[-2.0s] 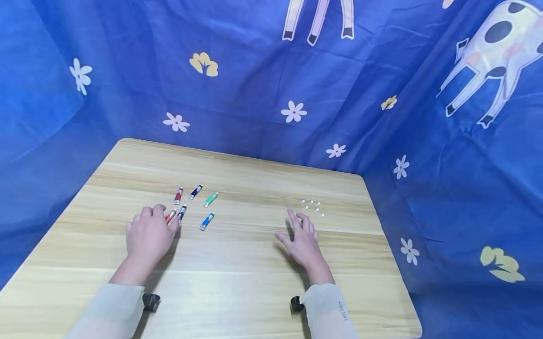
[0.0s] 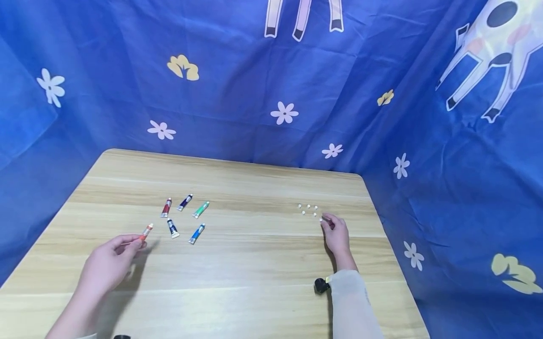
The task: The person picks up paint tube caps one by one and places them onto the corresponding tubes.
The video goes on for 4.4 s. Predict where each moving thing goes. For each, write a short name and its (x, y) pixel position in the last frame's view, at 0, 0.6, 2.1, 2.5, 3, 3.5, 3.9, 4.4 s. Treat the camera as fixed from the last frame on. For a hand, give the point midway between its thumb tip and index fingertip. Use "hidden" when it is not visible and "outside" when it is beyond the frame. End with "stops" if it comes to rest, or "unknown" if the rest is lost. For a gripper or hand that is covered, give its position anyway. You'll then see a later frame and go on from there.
orange paint tube: (146, 234) (150, 236) (162, 238) (171, 239) (189, 242) (204, 240) (213, 237) (223, 239)
small white cap: (322, 219) (321, 219) (333, 221) (332, 225) (315, 225) (296, 230) (289, 231) (278, 234)
left hand: (124, 239) (130, 243) (140, 241) (148, 244) (166, 245) (180, 243) (189, 239) (199, 240)
right hand: (309, 219) (308, 218) (320, 220) (317, 223) (299, 226) (284, 229) (275, 230) (263, 234)

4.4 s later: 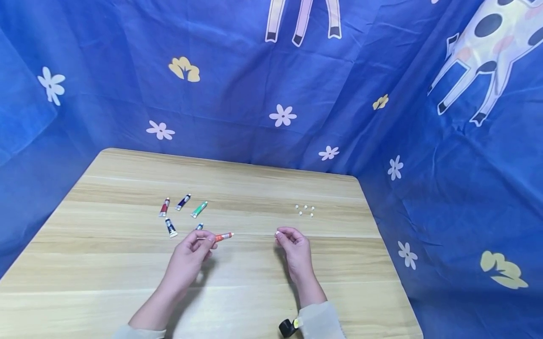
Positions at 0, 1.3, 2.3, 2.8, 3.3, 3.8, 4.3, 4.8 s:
orange paint tube: (222, 237) (234, 245) stops
small white cap: (277, 233) (248, 244) stops
left hand: (200, 239) (210, 246) (210, 247) (212, 247) (212, 248) (211, 245) (213, 247) (216, 251)
right hand: (262, 233) (233, 245) (229, 246) (231, 248) (233, 245) (228, 247) (230, 246) (233, 248)

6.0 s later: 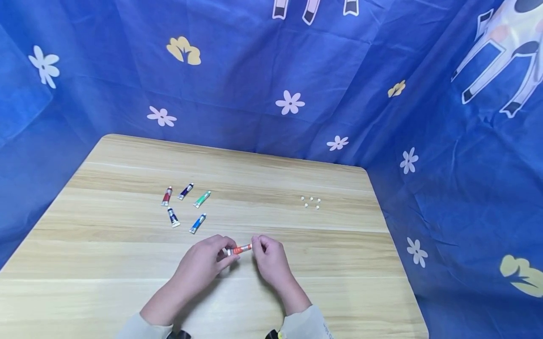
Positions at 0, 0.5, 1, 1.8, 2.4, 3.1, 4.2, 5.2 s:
orange paint tube: (238, 250) (239, 252) (240, 243) (243, 223) (244, 211) (247, 196) stops
small white cap: (251, 246) (250, 249) (251, 241) (253, 220) (253, 209) (255, 196) stops
left hand: (222, 256) (225, 258) (225, 249) (225, 228) (226, 214) (228, 198) (229, 195) (214, 200)
right hand: (239, 249) (236, 250) (247, 244) (281, 227) (304, 213) (307, 209) stops

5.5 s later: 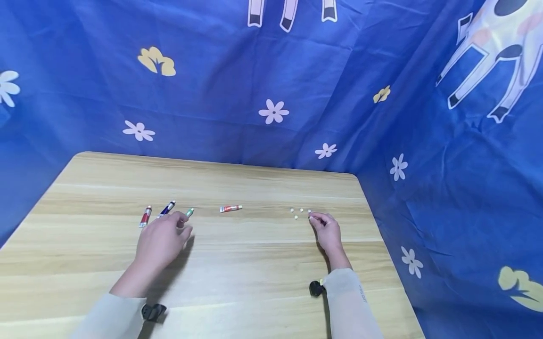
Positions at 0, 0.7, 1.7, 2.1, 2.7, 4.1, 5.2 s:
bright blue paint tube: hidden (176, 247) (178, 239) (181, 242) (186, 242) (214, 252) (221, 255)
small white cap: (311, 217) (322, 215) (336, 216) (339, 220) (325, 228) (248, 247) (234, 253)
left hand: (173, 225) (163, 249) (163, 244) (160, 246) (164, 245) (193, 252) (199, 256)
right hand: (296, 217) (307, 215) (323, 216) (324, 218) (312, 227) (232, 250) (218, 255)

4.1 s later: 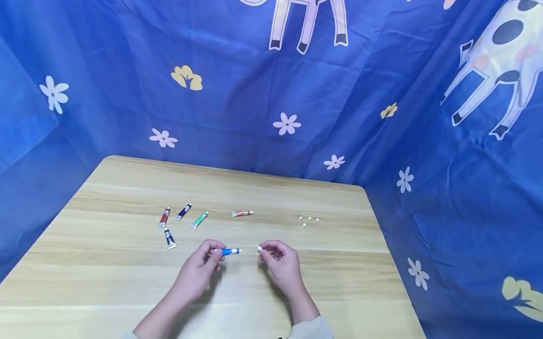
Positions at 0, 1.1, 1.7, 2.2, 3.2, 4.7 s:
bright blue paint tube: (229, 251) (235, 254) (237, 256) (239, 258) stops
small white cap: (260, 249) (247, 253) (248, 256) (251, 259) stops
left hand: (209, 251) (215, 255) (216, 256) (219, 257) (218, 257) (224, 263)
right hand: (245, 251) (232, 256) (233, 258) (236, 261) (230, 262) (237, 261)

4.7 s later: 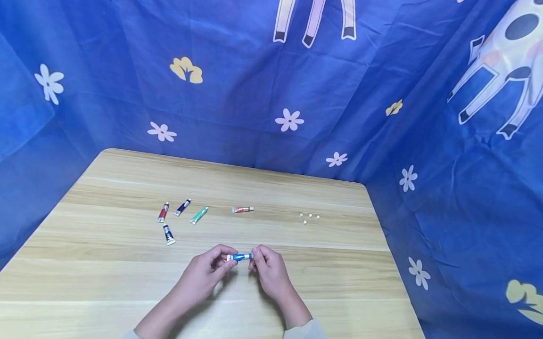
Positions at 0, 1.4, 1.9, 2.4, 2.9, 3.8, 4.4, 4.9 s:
bright blue paint tube: (239, 257) (243, 259) (240, 251) (239, 243) (240, 233) (240, 222) stops
small white cap: (252, 256) (254, 257) (251, 248) (249, 241) (249, 231) (250, 220) stops
left hand: (223, 261) (224, 263) (221, 255) (218, 245) (220, 235) (220, 224) (222, 219) (209, 218)
right hand: (236, 258) (239, 259) (244, 254) (258, 245) (284, 233) (296, 224) (293, 221) (291, 221)

